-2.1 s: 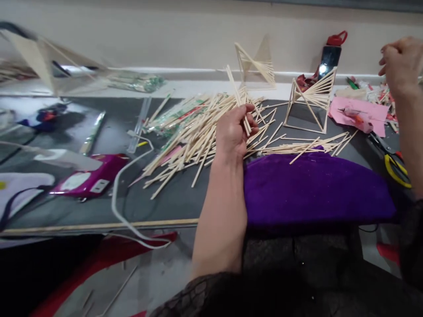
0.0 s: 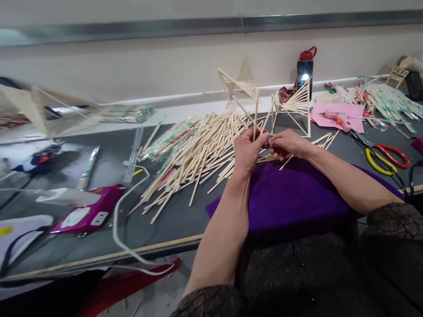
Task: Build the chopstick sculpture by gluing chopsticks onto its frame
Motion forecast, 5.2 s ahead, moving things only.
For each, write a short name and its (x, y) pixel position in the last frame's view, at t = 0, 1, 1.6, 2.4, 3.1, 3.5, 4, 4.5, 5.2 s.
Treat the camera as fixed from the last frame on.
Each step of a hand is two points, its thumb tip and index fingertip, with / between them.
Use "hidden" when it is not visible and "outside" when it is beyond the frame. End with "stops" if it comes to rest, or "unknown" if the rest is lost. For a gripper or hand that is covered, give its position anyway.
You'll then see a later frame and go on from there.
pair of wooden chopsticks: (252, 122) (243, 114) (242, 117) (248, 129) (258, 116) (248, 112) (237, 110) (231, 113) (245, 121)
wooden chopstick: (252, 122) (239, 122) (241, 122) (250, 135) (256, 125) (245, 124) (242, 122) (244, 127) (248, 137)
left hand: (185, 137)/(183, 138) (178, 130)/(177, 131) (179, 131)/(176, 131) (181, 138)/(180, 140) (186, 134)/(186, 133) (183, 131)/(183, 131) (178, 128)/(179, 130) (169, 125)/(172, 124) (188, 135)/(189, 134)
right hand: (185, 148)/(184, 152) (182, 144)/(180, 145) (179, 145)/(183, 149) (179, 155)/(183, 162) (185, 154)/(184, 159) (177, 146)/(182, 152) (182, 151)/(184, 156) (186, 138)/(185, 143) (255, 76)/(253, 80)

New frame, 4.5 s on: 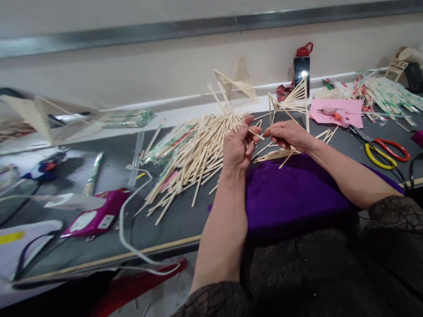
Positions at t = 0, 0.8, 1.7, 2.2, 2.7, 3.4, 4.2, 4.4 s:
pair of wooden chopsticks: (226, 110) (241, 117) (273, 126) (264, 126) (242, 117) hidden hidden hidden
wooden chopstick: (241, 124) (244, 134) (304, 121) (300, 123) (286, 119) (303, 94) (293, 103) (280, 106)
left hand: (165, 124)/(168, 124) (185, 134)/(185, 133) (193, 137)/(193, 141) (192, 136)/(190, 140) (173, 125)/(173, 138) (197, 154)/(199, 148) (195, 157)/(201, 153) unknown
right hand: (182, 137)/(182, 142) (250, 72)/(248, 76) (212, 102)/(216, 107) (214, 103)/(218, 108) (211, 111)/(212, 118) (231, 95)/(231, 103) (227, 97)/(230, 103) (229, 95)/(231, 96)

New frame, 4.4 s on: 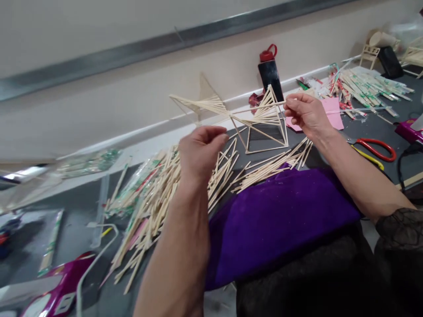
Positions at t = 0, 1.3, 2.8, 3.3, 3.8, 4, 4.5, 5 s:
wooden chopstick: (258, 108) (237, 122) (240, 131) (239, 132) (243, 132) (243, 130) (236, 91) (226, 94)
right hand: (198, 105)/(202, 105) (189, 119)/(190, 121) (194, 134)/(194, 134) (194, 136)/(193, 134) (195, 135)/(193, 136) (195, 135)/(193, 137) (202, 122)/(203, 123) (199, 125)/(199, 126)

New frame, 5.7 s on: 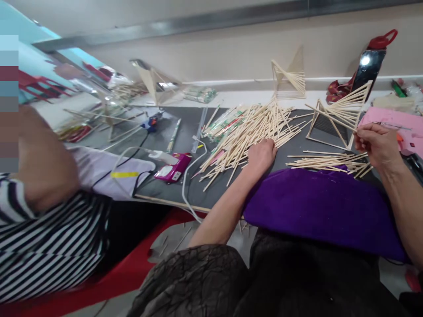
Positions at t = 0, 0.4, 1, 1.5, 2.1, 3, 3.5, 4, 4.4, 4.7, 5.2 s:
wooden chopstick: (332, 118) (321, 119) (316, 118) (315, 121) (299, 132) (322, 160) (323, 171) (321, 169) (321, 172) (350, 149) (347, 219)
small bunch of wooden chopsticks: hidden hidden hidden hidden (202, 138) (281, 142) (283, 152) (281, 142) hidden hidden hidden
wooden chopstick: hidden hidden hidden hidden hidden hidden hidden hidden (275, 113) (283, 114) (345, 202)
left hand: (191, 152)/(189, 150) (156, 174)/(147, 165) (150, 167)/(148, 166) (143, 156)/(143, 154) (133, 138)/(129, 142) (202, 132)/(199, 136) (200, 135)/(194, 137) (193, 124)/(188, 124) (188, 110)/(182, 109) (194, 106)/(191, 111) (241, 160)/(237, 162)
right hand: (269, 137)/(269, 137) (265, 140)/(265, 139) (262, 141)/(263, 140) (260, 142)/(261, 141) (255, 145)/(255, 145) (249, 151)/(248, 153) (248, 156)/(246, 157) (245, 157)/(244, 158) (244, 158)/(242, 159) (254, 145)/(253, 146) (261, 159)/(259, 158)

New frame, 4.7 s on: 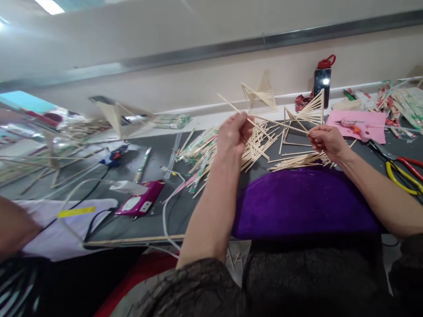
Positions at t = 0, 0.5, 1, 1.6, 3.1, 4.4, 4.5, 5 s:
wooden chopstick: (290, 127) (306, 181) (312, 176) (272, 144) (281, 141) (282, 141) (277, 140) (294, 152)
wooden chopstick: (239, 112) (300, 168) (309, 171) (271, 141) (280, 139) (282, 138) (276, 136) (291, 146)
left hand: (165, 116)/(162, 121) (215, 155)/(212, 158) (222, 159)/(221, 162) (197, 141)/(193, 144) (199, 141)/(196, 145) (197, 142)/(193, 146) (194, 141)/(191, 144) (206, 146)/(202, 149)
right hand: (223, 140)/(223, 142) (231, 151)/(230, 151) (223, 143)/(223, 143) (210, 157)/(208, 148) (207, 161)/(207, 164) (203, 168)/(198, 161) (206, 158)/(202, 152) (206, 162)/(206, 163)

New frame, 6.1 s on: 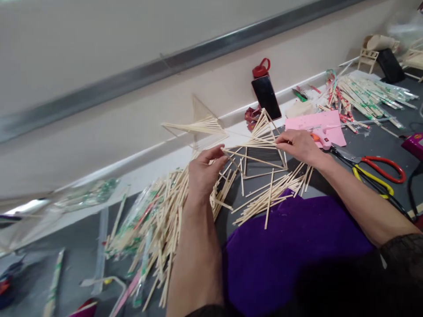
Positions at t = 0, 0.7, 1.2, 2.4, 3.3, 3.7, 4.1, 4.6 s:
wooden chopstick: (252, 144) (242, 150) (239, 152) (242, 155) (244, 153) (243, 153) (241, 156) (238, 148)
left hand: (145, 159)/(141, 150) (151, 155)/(147, 149) (151, 153)/(148, 151) unknown
right hand: (194, 149)/(193, 153) (193, 152)/(191, 155) (192, 154)/(190, 158) (194, 157)/(195, 158) (196, 159)/(194, 159) (195, 159)/(192, 159) (195, 159)/(191, 162) (198, 155)/(194, 158)

